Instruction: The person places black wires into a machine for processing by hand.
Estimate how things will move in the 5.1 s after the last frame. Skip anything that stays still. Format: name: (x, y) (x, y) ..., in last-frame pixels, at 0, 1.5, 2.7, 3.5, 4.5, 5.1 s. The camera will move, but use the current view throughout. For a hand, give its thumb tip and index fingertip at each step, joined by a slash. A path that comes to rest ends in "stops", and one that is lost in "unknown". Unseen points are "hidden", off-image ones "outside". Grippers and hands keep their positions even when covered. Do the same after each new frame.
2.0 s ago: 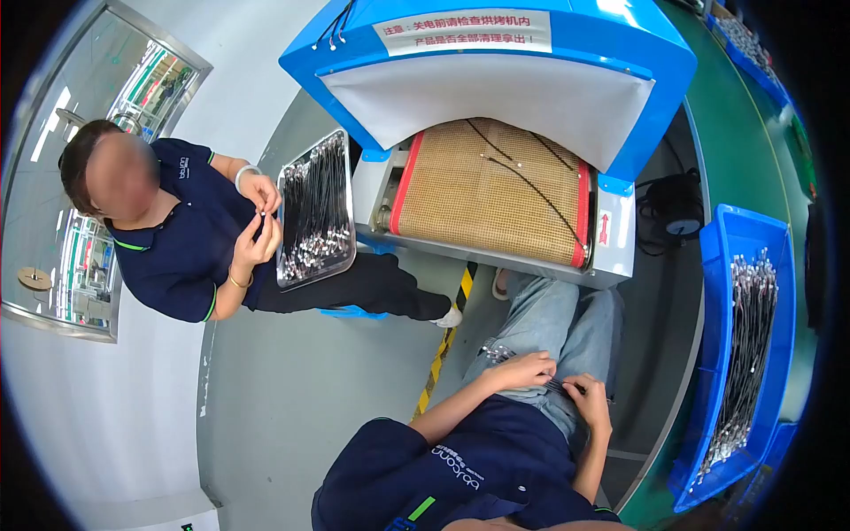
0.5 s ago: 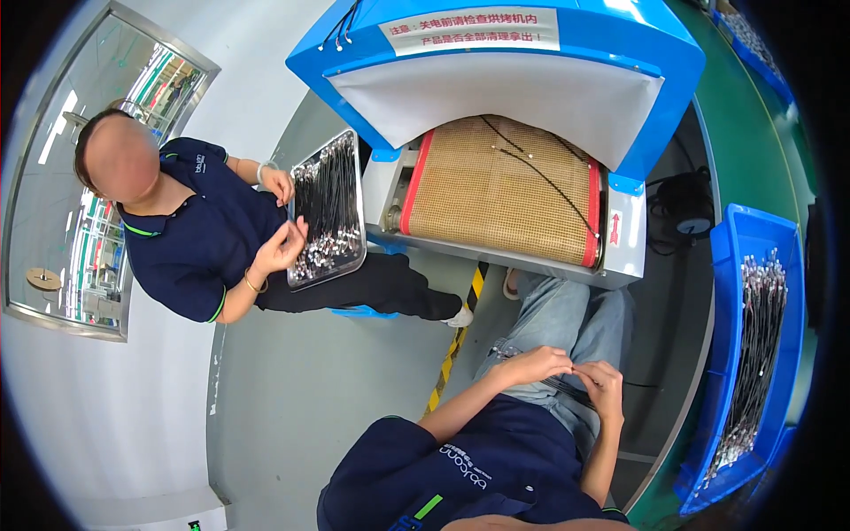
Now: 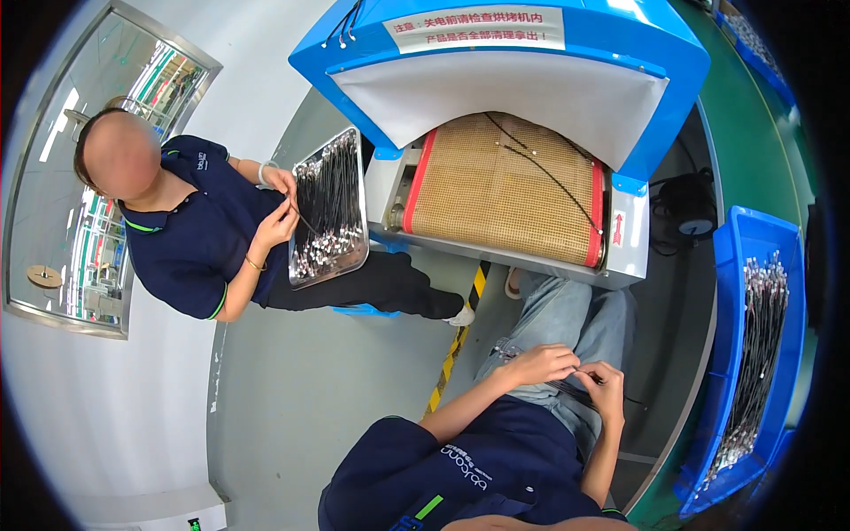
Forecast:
black wire with white connectors: (591, 381) (591, 373) (555, 338) (538, 318) (544, 201) (556, 198)
left hand: (570, 370)/(573, 362) (596, 354)/(599, 337) (564, 321)/(570, 317) (555, 315)/(561, 310) (574, 370)/(579, 361) (578, 378)/(584, 373)
right hand: (577, 372)/(581, 368) (622, 365)/(623, 360) (646, 368)/(650, 364) (690, 355)/(684, 338) (586, 219)/(588, 222) (608, 325)/(608, 318)

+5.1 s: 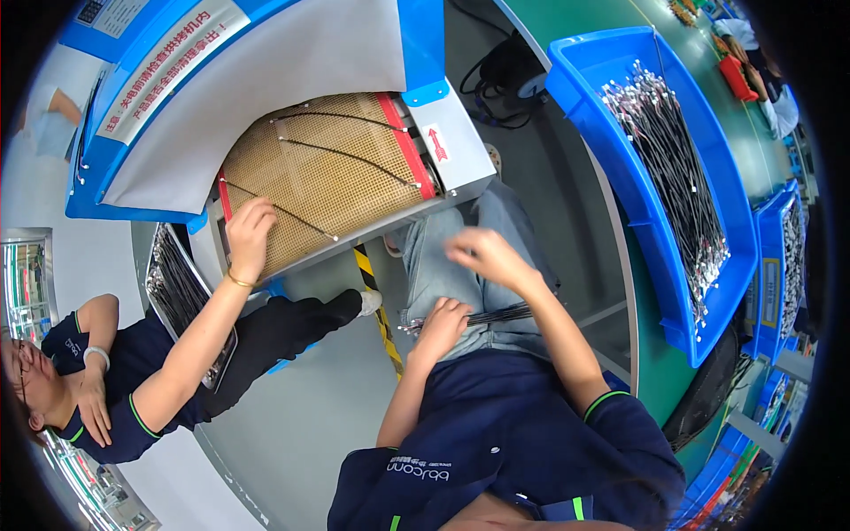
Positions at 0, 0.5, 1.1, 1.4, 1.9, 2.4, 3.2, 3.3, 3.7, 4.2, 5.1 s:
black wire with white connectors: hidden (496, 306) (507, 294) (515, 292) (520, 293) (522, 291) (480, 274) (472, 270) (446, 286) (441, 284) (438, 285)
left hand: (467, 318)/(470, 308) (460, 323)/(458, 317) (431, 332)/(432, 325) (454, 326)/(451, 319) (475, 319)/(472, 312) (482, 312)/(483, 306) (447, 297)/(436, 281) (449, 297)/(437, 280) (457, 289)/(459, 281) (442, 288)/(443, 277) (437, 292)/(437, 282)
right hand: (452, 255)/(450, 245) (507, 312)/(504, 307) (476, 324)/(470, 314) (467, 321)/(461, 313) (490, 315)/(487, 308) (501, 308)/(502, 302) (542, 287)/(541, 280) (537, 287)/(536, 280) (524, 290)/(526, 285) (535, 280)/(535, 270) (538, 282)/(539, 277)

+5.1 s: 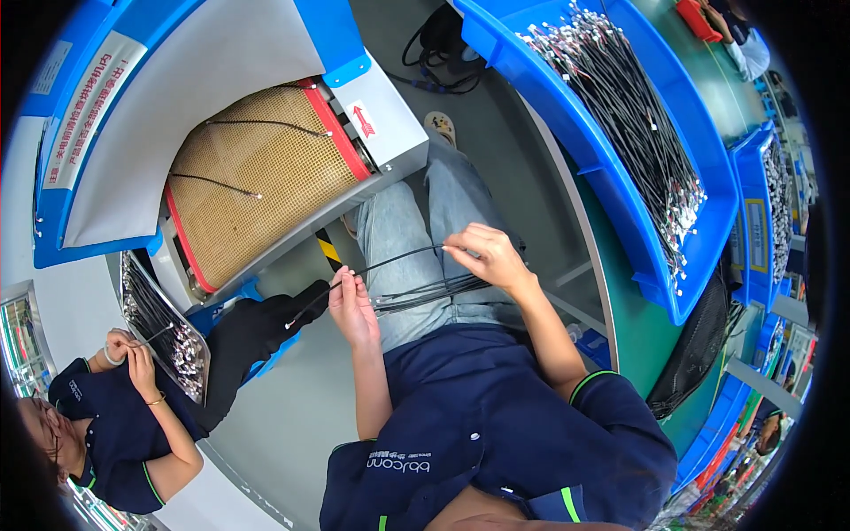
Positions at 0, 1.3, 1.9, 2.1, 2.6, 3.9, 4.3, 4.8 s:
black wire with white connectors: (376, 264) (316, 207) (263, 137) (264, 136) (257, 122) stops
left hand: (343, 276)/(343, 265) (330, 294)/(329, 278) (371, 340)/(371, 324) (379, 333)/(380, 322) (394, 298)/(393, 295) (415, 280)/(412, 273) stops
right hand: (449, 250)/(450, 243) (320, 231)/(323, 221) (239, 159)/(245, 154) (250, 170)/(256, 161) (445, 287)/(439, 278) (434, 275)/(429, 269) (427, 278)/(424, 273) (422, 280)/(422, 272)

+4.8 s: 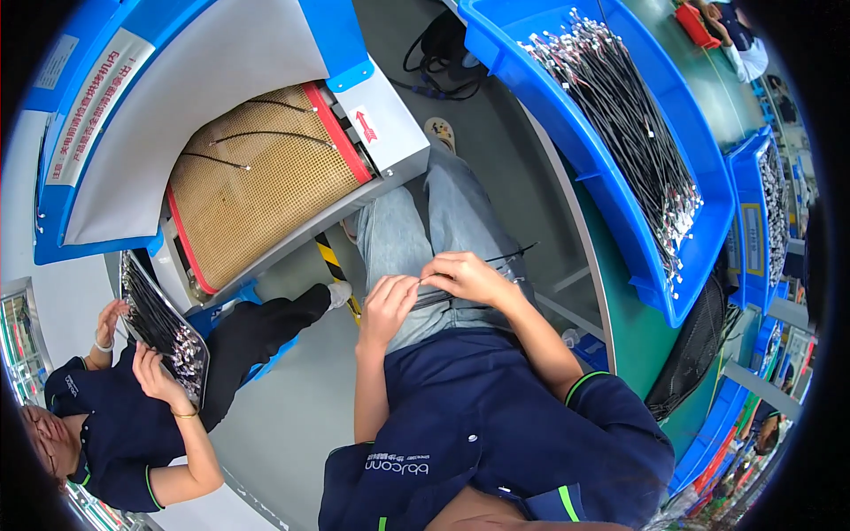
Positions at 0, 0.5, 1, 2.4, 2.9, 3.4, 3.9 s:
black wire with white connectors: (478, 263) (474, 261) (413, 254) (377, 249) (375, 253) (372, 259) (385, 263)
left hand: (414, 287)/(413, 278) (403, 288)/(400, 282) (331, 288)/(321, 275) (263, 306)/(266, 299) (260, 307)/(263, 302) (274, 298)/(275, 289) (312, 283)/(311, 273)
right hand: (426, 283)/(426, 275) (426, 282)/(427, 276) (409, 273)/(408, 265) (364, 283)/(368, 281) (356, 301)/(357, 295) (372, 297)/(377, 291) (429, 272)/(430, 266)

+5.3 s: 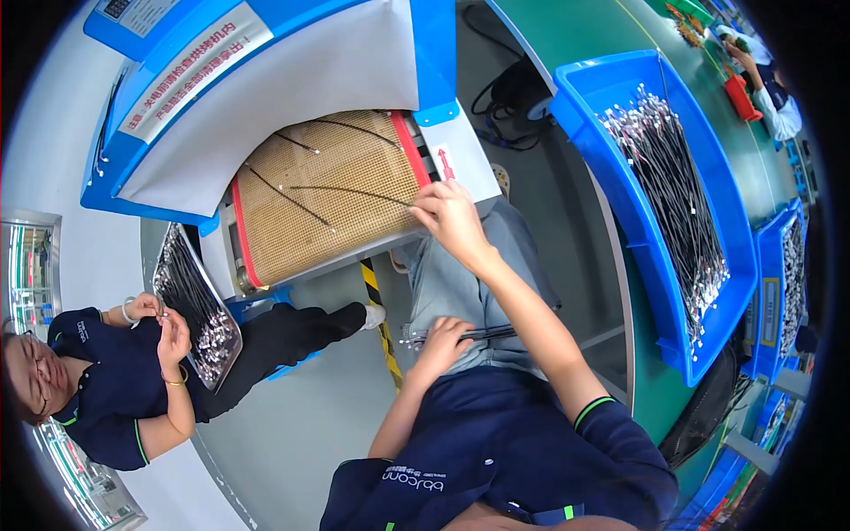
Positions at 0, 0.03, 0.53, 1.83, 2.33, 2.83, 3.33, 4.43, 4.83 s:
black wire with white connectors: (352, 190) (346, 184) (359, 162) stops
black wire with white connectors: hidden hidden hidden (526, 304) (531, 305) (522, 312) (523, 317) (458, 294) (447, 297)
left hand: (468, 339)/(469, 324) (468, 340)/(470, 326) (470, 331)/(472, 324) (490, 318)/(492, 314) (497, 322)/(497, 316) (501, 318)/(500, 309) (495, 319)/(498, 315) (448, 297)/(450, 290) (437, 301)/(439, 293)
right hand: (417, 213)/(421, 207) (407, 206)/(411, 201) (404, 216)/(407, 204) (516, 314)/(513, 307) (511, 320)/(509, 313) (512, 316)/(511, 311) (518, 319)/(516, 312) (544, 296)/(546, 291) (549, 294)/(550, 290)

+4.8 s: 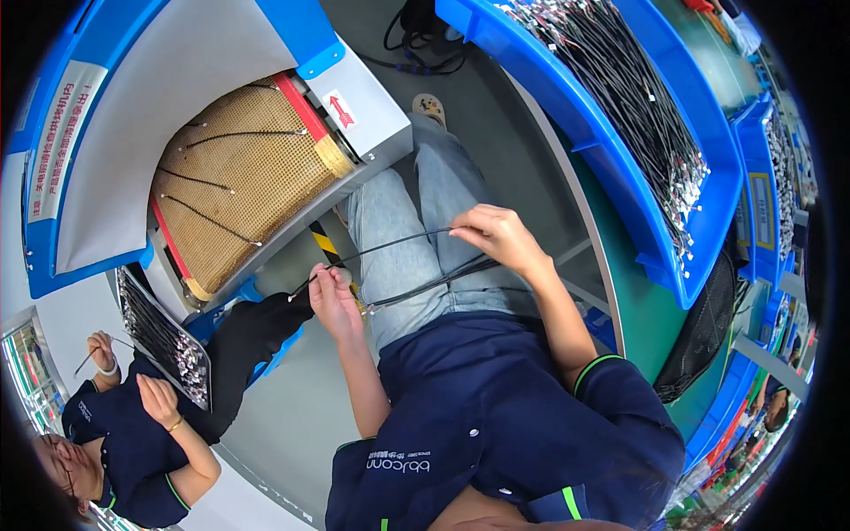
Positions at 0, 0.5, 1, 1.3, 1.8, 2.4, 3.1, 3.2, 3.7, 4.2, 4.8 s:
black wire with white connectors: (379, 247) (379, 250) (378, 250) (357, 248) (322, 207) (233, 137) (253, 138) stops
black wire with white connectors: hidden hidden hidden hidden hidden hidden (421, 295) (436, 294) (487, 255) stops
left hand: (318, 273)/(321, 261) (321, 276)/(324, 266) (307, 283)/(310, 271) (284, 289)/(287, 277) (328, 306)/(329, 292) (366, 326)/(365, 311) (399, 312)/(395, 302) (404, 309)/(401, 298) (410, 291)/(410, 280) (408, 293)/(407, 281) (403, 296)/(408, 294)
right hand: (456, 233)/(457, 226) (460, 238)/(463, 230) (462, 250)/(463, 231) (415, 266)/(418, 247) (300, 243)/(302, 232) (208, 164)/(213, 160) (403, 302)/(403, 290) (423, 305)/(421, 291) (434, 284)/(427, 274) (428, 287)/(420, 280) (422, 290)/(418, 282)

